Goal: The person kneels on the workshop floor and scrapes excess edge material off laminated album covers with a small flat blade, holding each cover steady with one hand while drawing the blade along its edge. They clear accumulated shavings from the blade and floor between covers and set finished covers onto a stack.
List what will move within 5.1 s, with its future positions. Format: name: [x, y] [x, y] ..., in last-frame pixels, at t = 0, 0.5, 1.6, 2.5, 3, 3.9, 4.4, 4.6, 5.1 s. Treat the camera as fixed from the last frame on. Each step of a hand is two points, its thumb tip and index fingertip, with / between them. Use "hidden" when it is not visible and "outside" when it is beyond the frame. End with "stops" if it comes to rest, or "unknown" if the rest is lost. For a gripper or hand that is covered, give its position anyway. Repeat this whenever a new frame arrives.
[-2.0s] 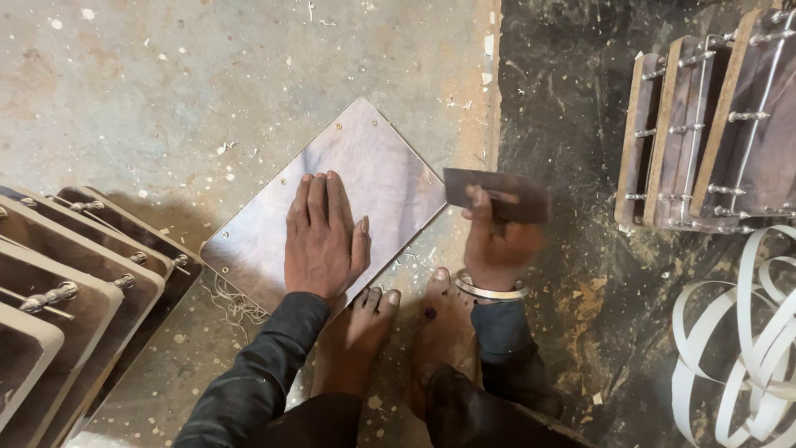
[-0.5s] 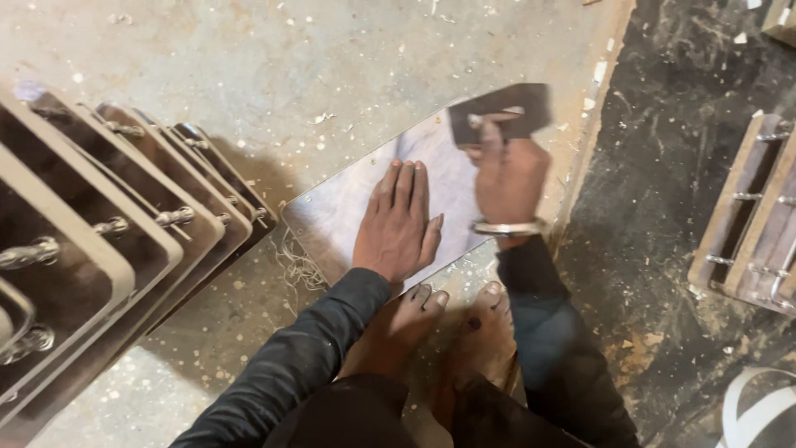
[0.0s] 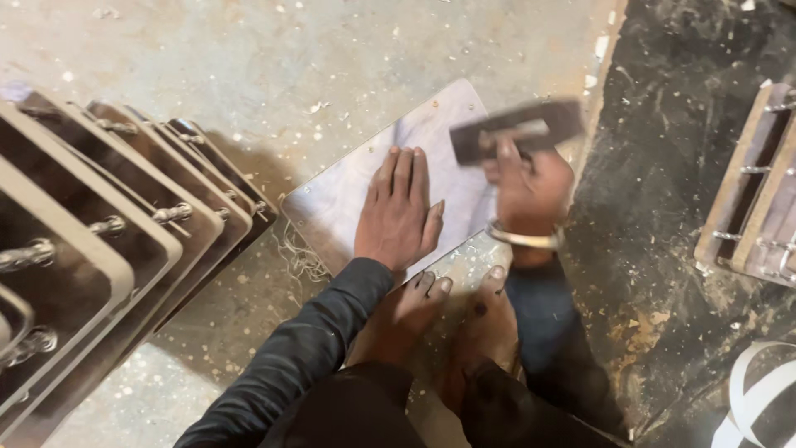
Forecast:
laminated album cover with rounded corners: [396, 189] [397, 197] [397, 184] [396, 182] [397, 180] [373, 195] stops
flat metal scraper blade: [516, 132] [639, 256] [452, 254] [456, 268] [497, 249] [489, 268] [513, 237] [513, 247] [492, 254]
curled white edge shaving: hidden hidden hidden hidden hidden [498, 227] [512, 201] [512, 202] [506, 212]
left hand: [439, 205]/[415, 152] [429, 207]/[406, 156] [417, 158]/[404, 110] [418, 139]/[391, 91] [417, 138]/[392, 91] [404, 157]/[385, 105] [411, 159]/[392, 102] stops
right hand: [506, 145]/[498, 142] [679, 287]/[666, 263] [450, 249]/[444, 255] [472, 218]/[484, 209] [506, 183]/[519, 178] [485, 223]/[496, 219] [497, 199]/[499, 192] [492, 199]/[489, 192] [489, 202]/[490, 196]

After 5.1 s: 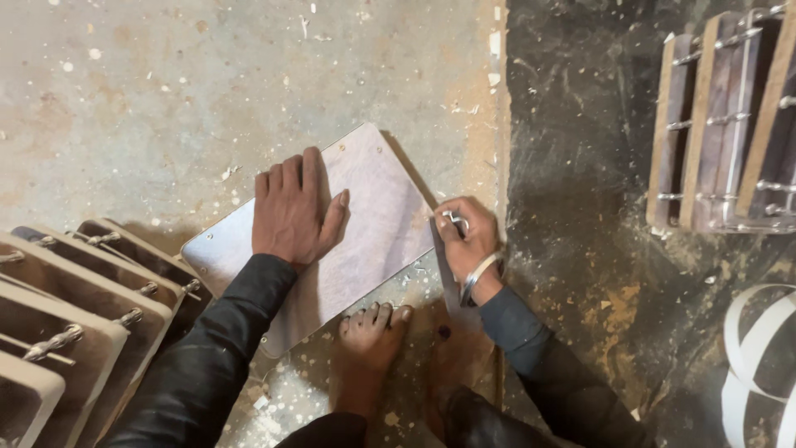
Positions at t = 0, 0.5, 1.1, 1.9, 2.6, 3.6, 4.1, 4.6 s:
laminated album cover with rounded corners: [313, 239] [318, 238] [320, 240] [326, 246] [326, 246] [335, 246] [338, 203] [338, 189]
flat metal scraper blade: [451, 268] [447, 219] [453, 225] [460, 255] [454, 254] [467, 216] [478, 263] [465, 284]
curled white edge shaving: [455, 221] [430, 181] [432, 181] [455, 205] [461, 212] [447, 177] [464, 211] [461, 233]
left hand: [343, 195]/[308, 145] [348, 196]/[314, 145] [354, 192]/[322, 146] [411, 201]/[389, 176] [411, 199]/[388, 176] [367, 246]/[328, 200] [335, 222]/[313, 157] [351, 128]/[272, 80]
right hand: [436, 215]/[435, 210] [409, 191]/[417, 177] [413, 192]/[417, 183] [440, 203]/[446, 198] [446, 201]/[448, 194] [432, 180]/[435, 170] [461, 211]/[466, 204] [460, 237]/[464, 234]

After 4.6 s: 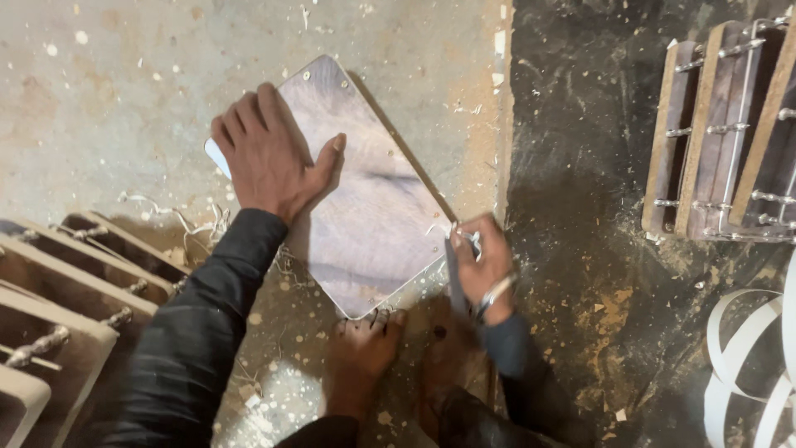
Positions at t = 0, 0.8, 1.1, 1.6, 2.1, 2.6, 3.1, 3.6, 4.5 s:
laminated album cover with rounded corners: [336, 187] [333, 183] [328, 198] [317, 199] [317, 199] [322, 199] [324, 200] [325, 201] [329, 229]
flat metal scraper blade: [460, 284] [471, 257] [460, 281] [462, 315] [460, 303] [451, 293] [456, 286] [441, 250] [425, 280]
curled white edge shaving: [458, 233] [447, 215] [435, 249] [443, 264] [358, 169] [291, 87] stops
left hand: [351, 125]/[270, 72] [364, 122]/[268, 70] [358, 141]/[283, 84] [431, 280]/[447, 227] [359, 178]/[351, 152] [333, 99]/[283, 98] [344, 103]/[286, 91] [350, 100]/[287, 86] [378, 138]/[328, 110]
right hand: [456, 236]/[461, 233] [443, 213]/[447, 206] [436, 256]/[441, 247] [449, 270]/[436, 258] [439, 261]/[440, 248] [439, 251]/[436, 245] [443, 240]/[436, 234] [418, 209]/[419, 207] [410, 239]/[413, 233]

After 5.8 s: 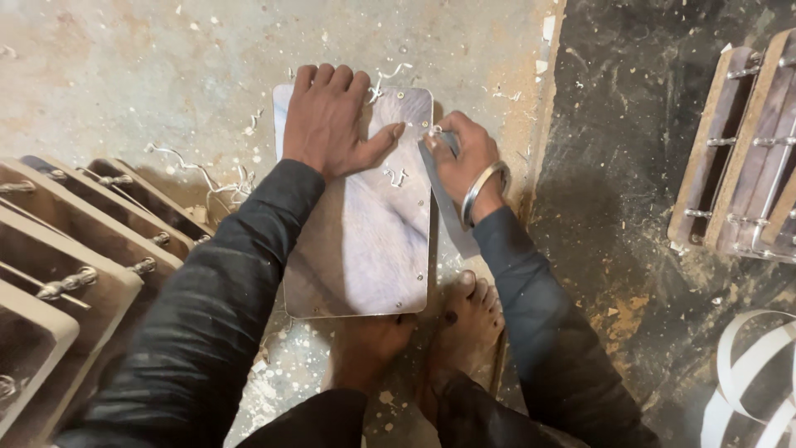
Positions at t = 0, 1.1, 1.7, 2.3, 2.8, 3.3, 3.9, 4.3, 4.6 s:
flat metal scraper blade: [450, 194] [430, 260] [435, 240] [434, 241] [423, 246] [423, 245] [419, 242] [441, 237] [458, 223]
left hand: [415, 116]/[371, 71] [352, 125]/[299, 77] [435, 137]/[408, 106] [435, 142]/[404, 108] [436, 144]/[406, 109] [437, 143]/[406, 111] [437, 151]/[408, 109] stops
right hand: [424, 128]/[433, 123] [428, 202]/[430, 199] [434, 171]/[442, 170] [445, 178]/[447, 166] [448, 179]/[446, 171] [442, 178]/[449, 166] [445, 180]/[451, 175] [446, 171]/[453, 168] [442, 159]/[458, 155]

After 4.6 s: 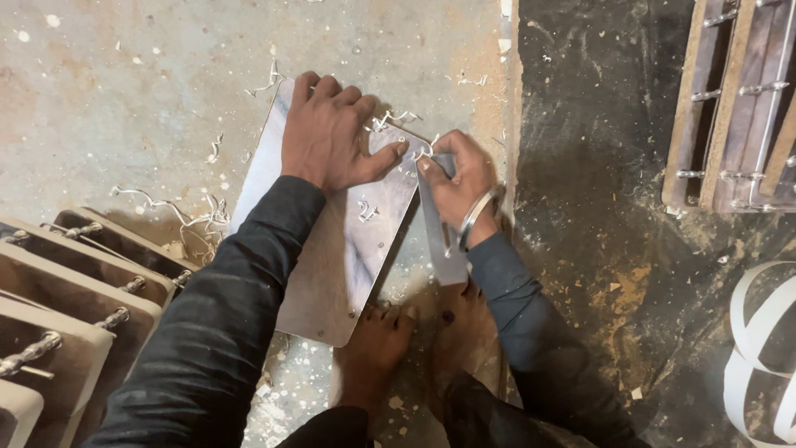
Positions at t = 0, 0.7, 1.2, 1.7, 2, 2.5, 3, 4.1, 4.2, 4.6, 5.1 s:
laminated album cover with rounded corners: [322, 212] [314, 225] [308, 232] [309, 227] [308, 226] [307, 227] [309, 227] [323, 237] stops
flat metal scraper blade: [444, 219] [455, 234] [460, 274] [472, 226] [470, 247] [474, 244] [478, 242] [481, 254] [477, 252] [458, 217] [442, 187]
left hand: [411, 149]/[375, 103] [322, 132]/[279, 131] [364, 140]/[323, 140] [374, 137]/[324, 132] [374, 137]/[321, 135] [379, 139]/[325, 132] [379, 140]/[330, 135] [401, 160]/[364, 150] [403, 164]/[367, 154] [395, 161]/[360, 152] [390, 156]/[360, 149]
right hand: [418, 155]/[434, 149] [431, 179]/[441, 171] [433, 231]/[443, 227] [428, 206]/[438, 189] [434, 207]/[441, 200] [439, 195]/[442, 190] [438, 195]/[445, 189] [441, 215]/[442, 197] [445, 215]/[448, 201] [423, 184]/[429, 176] [397, 146]/[404, 127]

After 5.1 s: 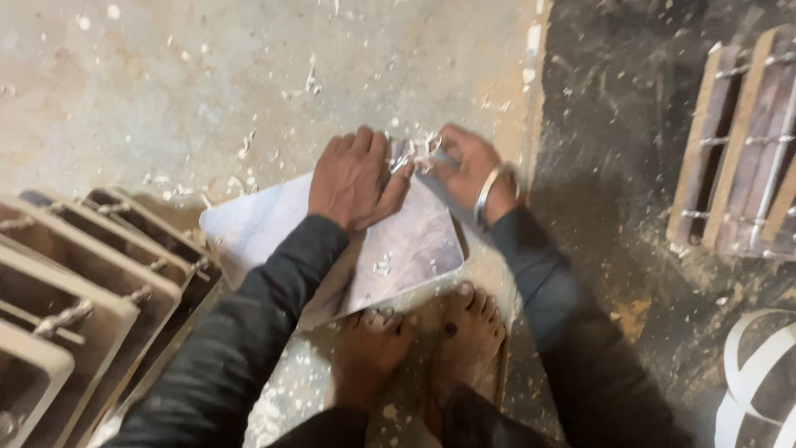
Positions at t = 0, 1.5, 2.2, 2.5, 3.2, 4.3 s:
laminated album cover with rounded corners: [332, 236] [332, 242] [331, 242] [329, 242] [331, 242] [338, 203]
flat metal scraper blade: [455, 202] [470, 265] [472, 258] [462, 260] [485, 248] [480, 258]
left hand: [410, 167]/[381, 157] [431, 191]/[411, 174] [429, 201]/[418, 173] [430, 201]/[410, 181] [430, 204]/[412, 180] [318, 136]/[248, 100]
right hand: [417, 158]/[425, 141] [451, 220]/[463, 207] [450, 210]/[459, 199] [447, 205]/[460, 195] [442, 199]/[456, 184] [463, 212]/[467, 194]

